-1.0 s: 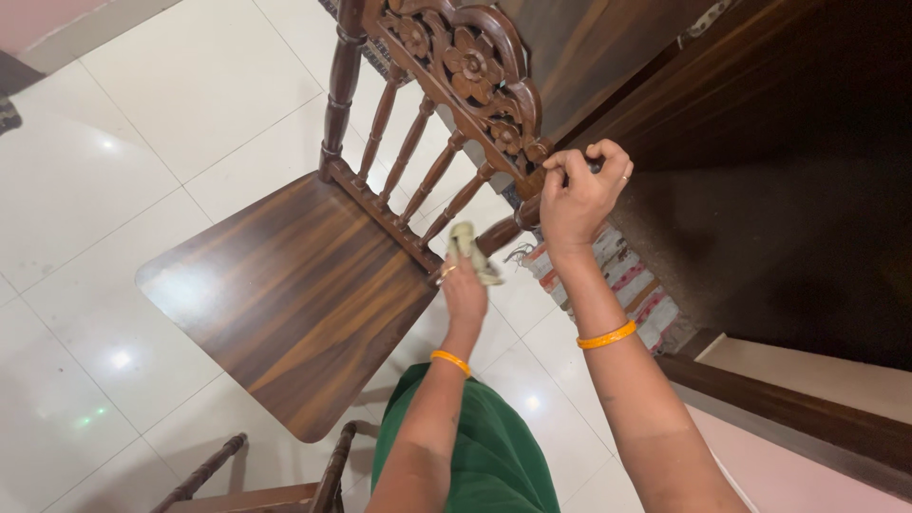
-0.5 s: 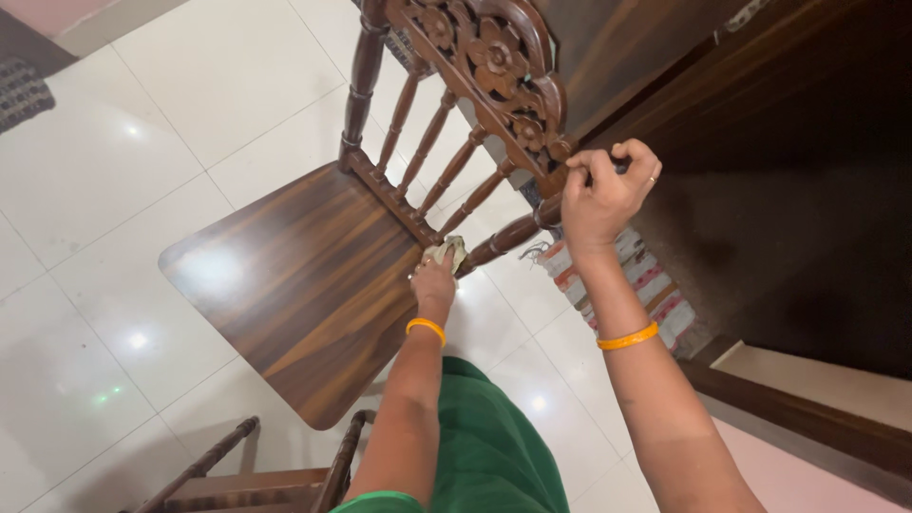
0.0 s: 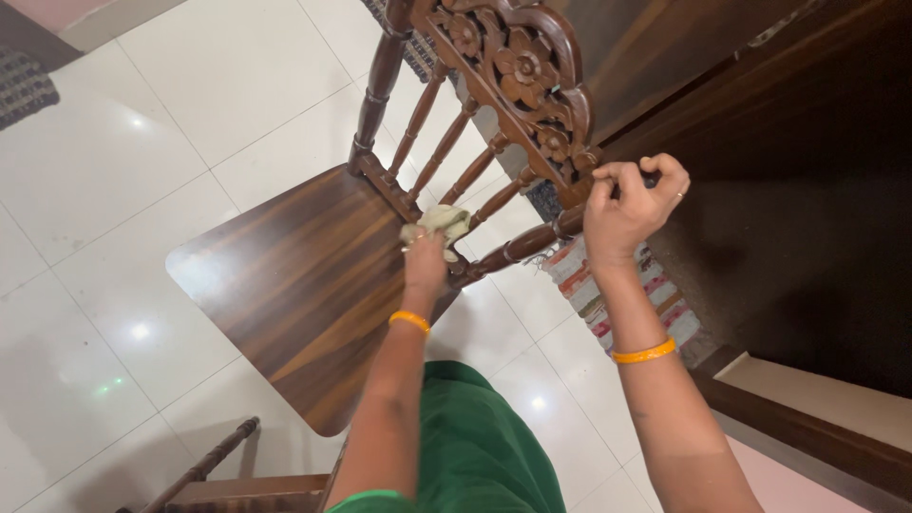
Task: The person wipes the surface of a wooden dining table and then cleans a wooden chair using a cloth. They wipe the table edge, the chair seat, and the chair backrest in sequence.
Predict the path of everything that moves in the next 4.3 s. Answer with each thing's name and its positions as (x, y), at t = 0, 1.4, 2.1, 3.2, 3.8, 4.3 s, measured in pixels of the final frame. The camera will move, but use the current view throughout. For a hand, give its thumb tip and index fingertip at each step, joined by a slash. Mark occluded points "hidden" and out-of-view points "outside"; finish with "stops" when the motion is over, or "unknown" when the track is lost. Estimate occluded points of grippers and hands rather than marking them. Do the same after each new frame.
pale yellow cleaning cloth: (439, 227) (372, 218) (385, 188) (532, 208) (512, 90) (527, 161)
left hand: (434, 253)/(439, 237) (382, 233)/(360, 212) (411, 210)/(384, 186) (544, 248)/(549, 212) (535, 148)/(529, 91) (552, 210)/(545, 166)
right hand: (609, 176)/(603, 179) (610, 179)/(601, 187) (611, 179)/(601, 186) (606, 182)/(602, 180) (599, 187)/(593, 186) (555, 237)/(560, 232)

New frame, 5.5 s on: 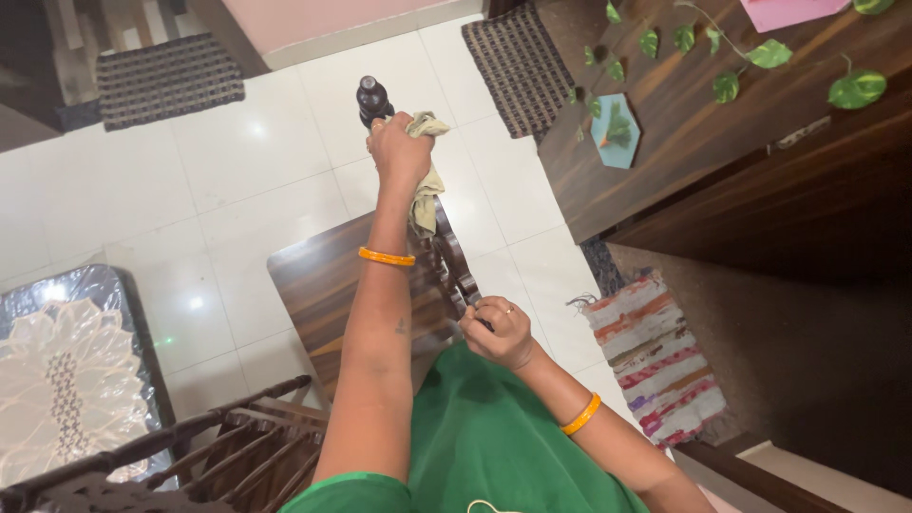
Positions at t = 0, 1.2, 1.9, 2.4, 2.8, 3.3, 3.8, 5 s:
pale yellow cleaning cloth: (422, 168) (473, 236) (476, 292) (421, 142) (393, 163) (392, 144) (389, 57) (417, 176)
left hand: (425, 138)/(416, 125) (470, 253)/(475, 229) (467, 302)/(439, 279) (448, 194)/(387, 185) (452, 201)/(402, 179) (444, 199)/(407, 169) (442, 182)/(398, 194) (409, 219)/(379, 217)
right hand: (469, 308)/(469, 323) (513, 277)/(505, 256) (499, 298)/(471, 281) (422, 177)/(405, 164) (383, 162)/(374, 161) (397, 151)/(387, 149) (392, 80)/(380, 48) (415, 201)/(409, 183)

